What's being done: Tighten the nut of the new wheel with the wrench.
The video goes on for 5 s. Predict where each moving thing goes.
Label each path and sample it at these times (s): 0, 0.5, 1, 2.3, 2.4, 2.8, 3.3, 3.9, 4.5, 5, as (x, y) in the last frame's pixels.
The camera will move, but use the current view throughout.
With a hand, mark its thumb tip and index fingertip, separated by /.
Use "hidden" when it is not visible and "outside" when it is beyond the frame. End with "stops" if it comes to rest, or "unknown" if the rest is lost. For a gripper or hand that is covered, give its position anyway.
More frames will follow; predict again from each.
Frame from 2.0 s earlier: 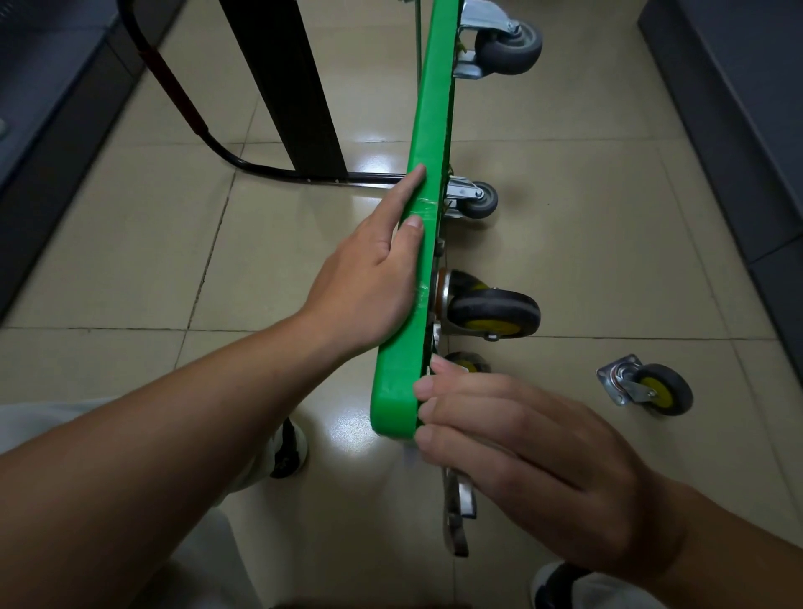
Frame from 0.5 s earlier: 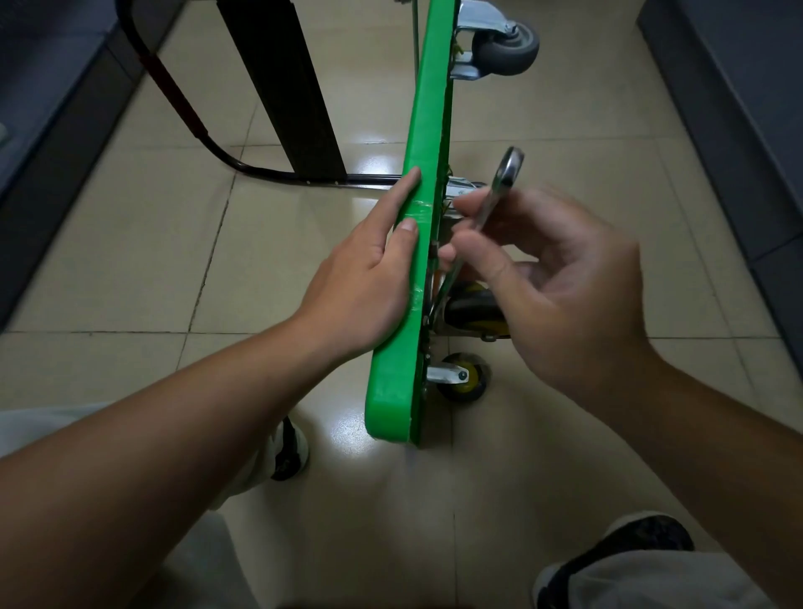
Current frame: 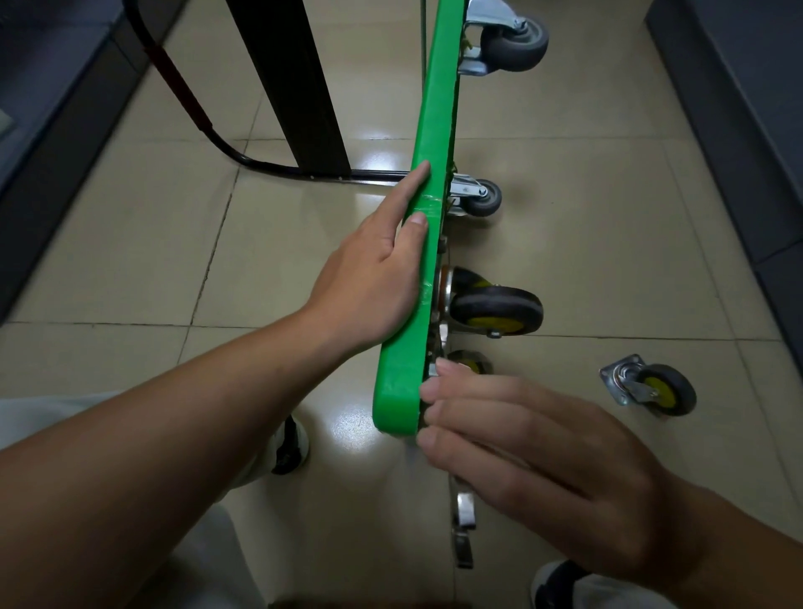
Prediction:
silver open-end wrench: (453, 427) (441, 403) (491, 236) hidden hidden (480, 239) (509, 246) (454, 417) (438, 425) (426, 425)
right hand: (457, 426)/(435, 409) (450, 397)/(428, 386) (493, 214)/(489, 205) unknown

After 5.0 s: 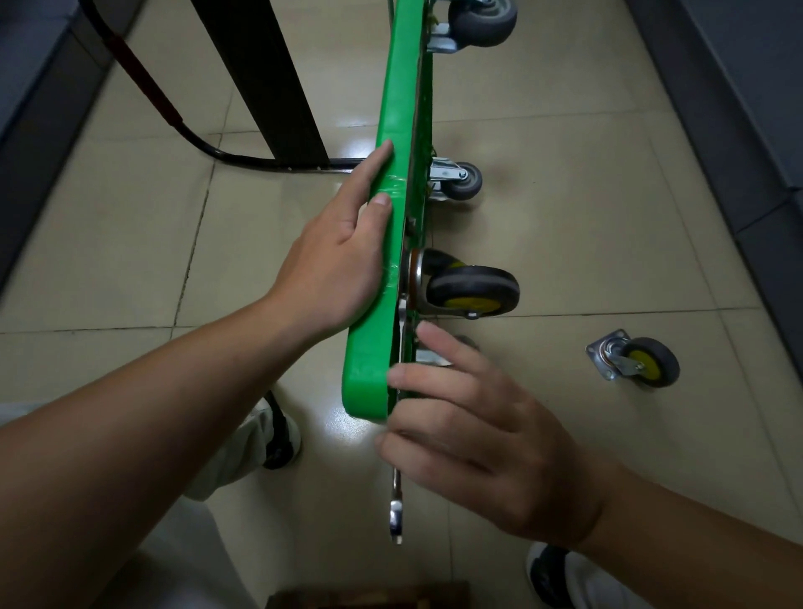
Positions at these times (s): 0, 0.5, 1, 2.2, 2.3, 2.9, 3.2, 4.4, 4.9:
silver open-end wrench: (399, 408) (391, 386) (418, 192) (552, 385) (537, 435) (474, 384) (446, 382) (415, 395) (415, 366)
right hand: (404, 419)/(396, 419) (405, 379)/(384, 370) (409, 179)/(408, 167) (573, 419)/(570, 408) (539, 453)/(527, 432) (480, 408)/(462, 384) (451, 411)/(428, 386) (412, 390)/(412, 318) (387, 347)/(376, 316)

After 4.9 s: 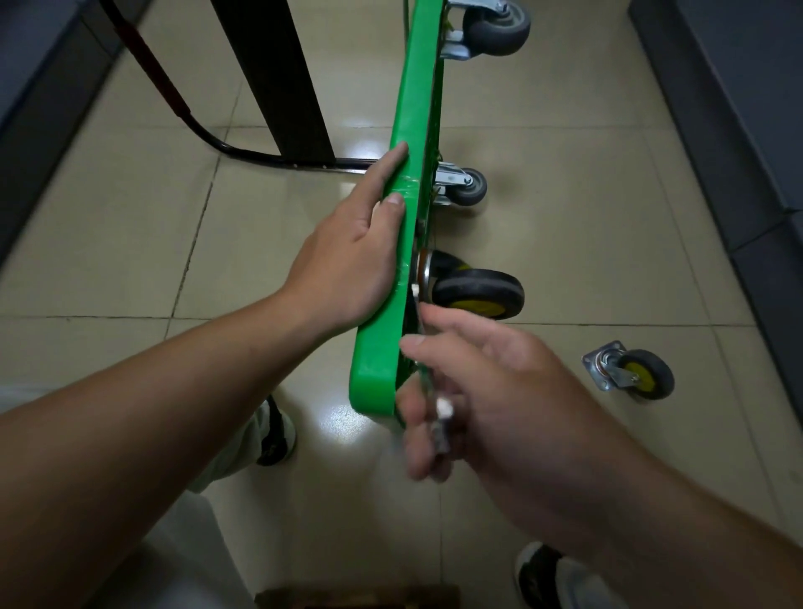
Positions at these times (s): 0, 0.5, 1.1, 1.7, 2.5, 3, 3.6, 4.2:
silver open-end wrench: (427, 364) (419, 212) (464, 227) (503, 394) (447, 376) (420, 396) (414, 386) (411, 397)
left hand: (396, 189)/(407, 135) (405, 225)/(403, 175) (395, 186)/(405, 131) (399, 189)/(410, 135) (401, 188)/(409, 132) (394, 188)/(403, 133) stops
right hand: (400, 344)/(389, 313) (393, 153)/(390, 191) (451, 183)/(445, 212) (521, 432)/(538, 346) (448, 394)/(445, 371) (415, 418)/(430, 346) (409, 420)/(420, 343) (407, 399)/(410, 340)

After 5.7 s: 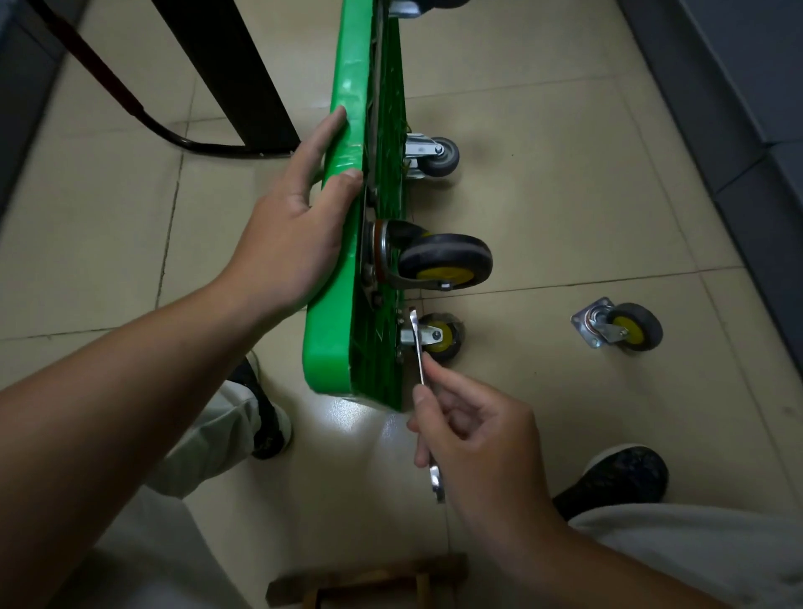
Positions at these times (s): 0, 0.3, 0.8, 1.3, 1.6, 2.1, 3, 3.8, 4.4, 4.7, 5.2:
silver open-end wrench: (424, 396) (394, 383) (376, 384) (360, 276) (361, 272) (385, 351) (398, 382) (384, 373) (355, 284) (372, 308) (394, 411)
right hand: (417, 394)/(424, 351) (390, 381)/(388, 337) (367, 382)/(365, 330) (351, 289)/(352, 297) (349, 286)/(346, 290) (367, 334)/(370, 323) (395, 396)/(393, 341) (380, 370)/(371, 342) (345, 280)/(348, 294) (359, 290)/(376, 308) (374, 390)/(383, 340)

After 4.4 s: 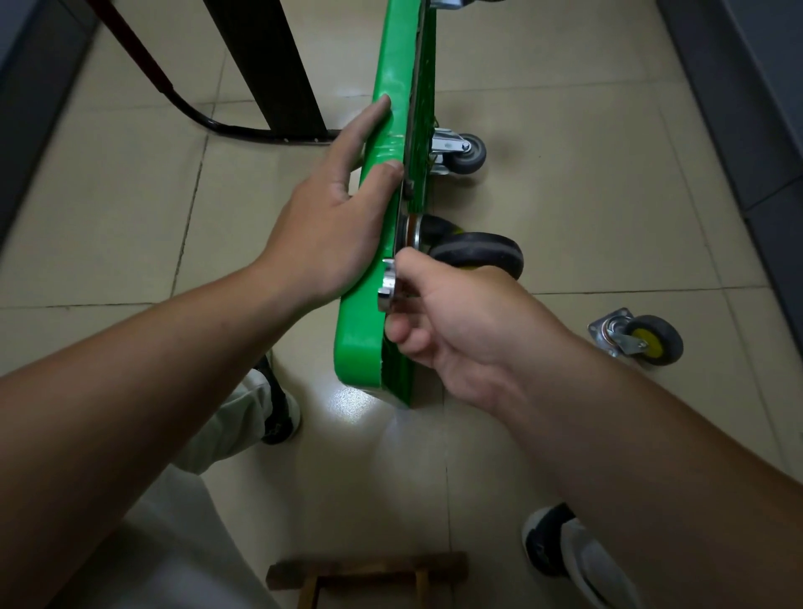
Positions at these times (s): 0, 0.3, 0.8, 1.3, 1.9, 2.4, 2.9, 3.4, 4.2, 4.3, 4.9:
silver open-end wrench: (390, 276) (407, 302) (421, 408) (414, 385) (409, 372) (405, 304) (425, 336) (439, 388) (417, 359) (413, 357) (413, 349)
right hand: (380, 272)/(383, 286) (393, 283)/(411, 303) (404, 385)/(412, 335) (406, 390)/(412, 323) (399, 361)/(403, 311) (384, 296)/(390, 277) (404, 309)/(402, 332) (424, 398)/(429, 320) (413, 380)/(418, 316) (408, 378)/(415, 314) (417, 364)/(419, 311)

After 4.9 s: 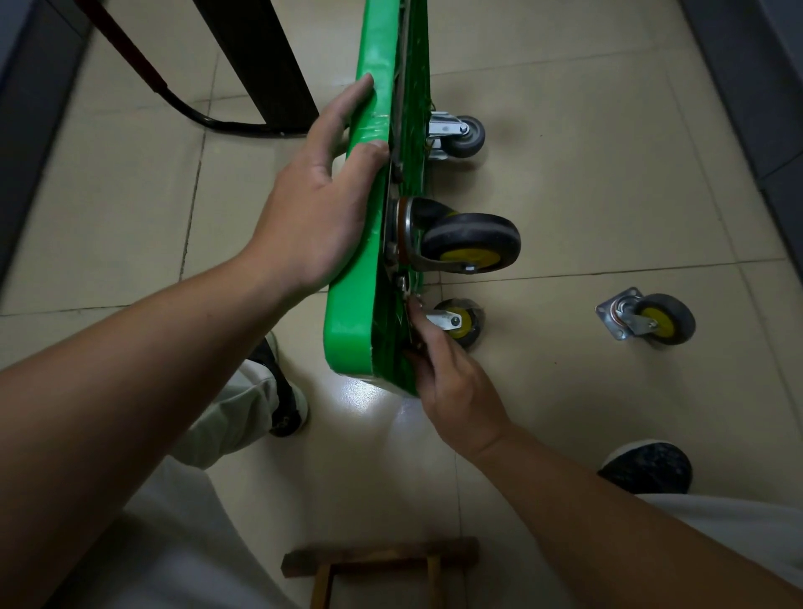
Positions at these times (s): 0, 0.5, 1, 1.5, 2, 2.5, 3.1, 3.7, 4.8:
silver open-end wrench: (412, 337) (406, 334) (415, 326) (413, 330) (402, 360) (403, 328) (441, 362) (421, 335) (406, 320)
right hand: (417, 352)/(415, 298) (417, 357)/(415, 299) (430, 340)/(419, 284) (425, 342)/(418, 286) (394, 381)/(406, 293) (389, 305)/(406, 287) (442, 394)/(435, 313) (429, 361)/(421, 300) (390, 301)/(389, 297)

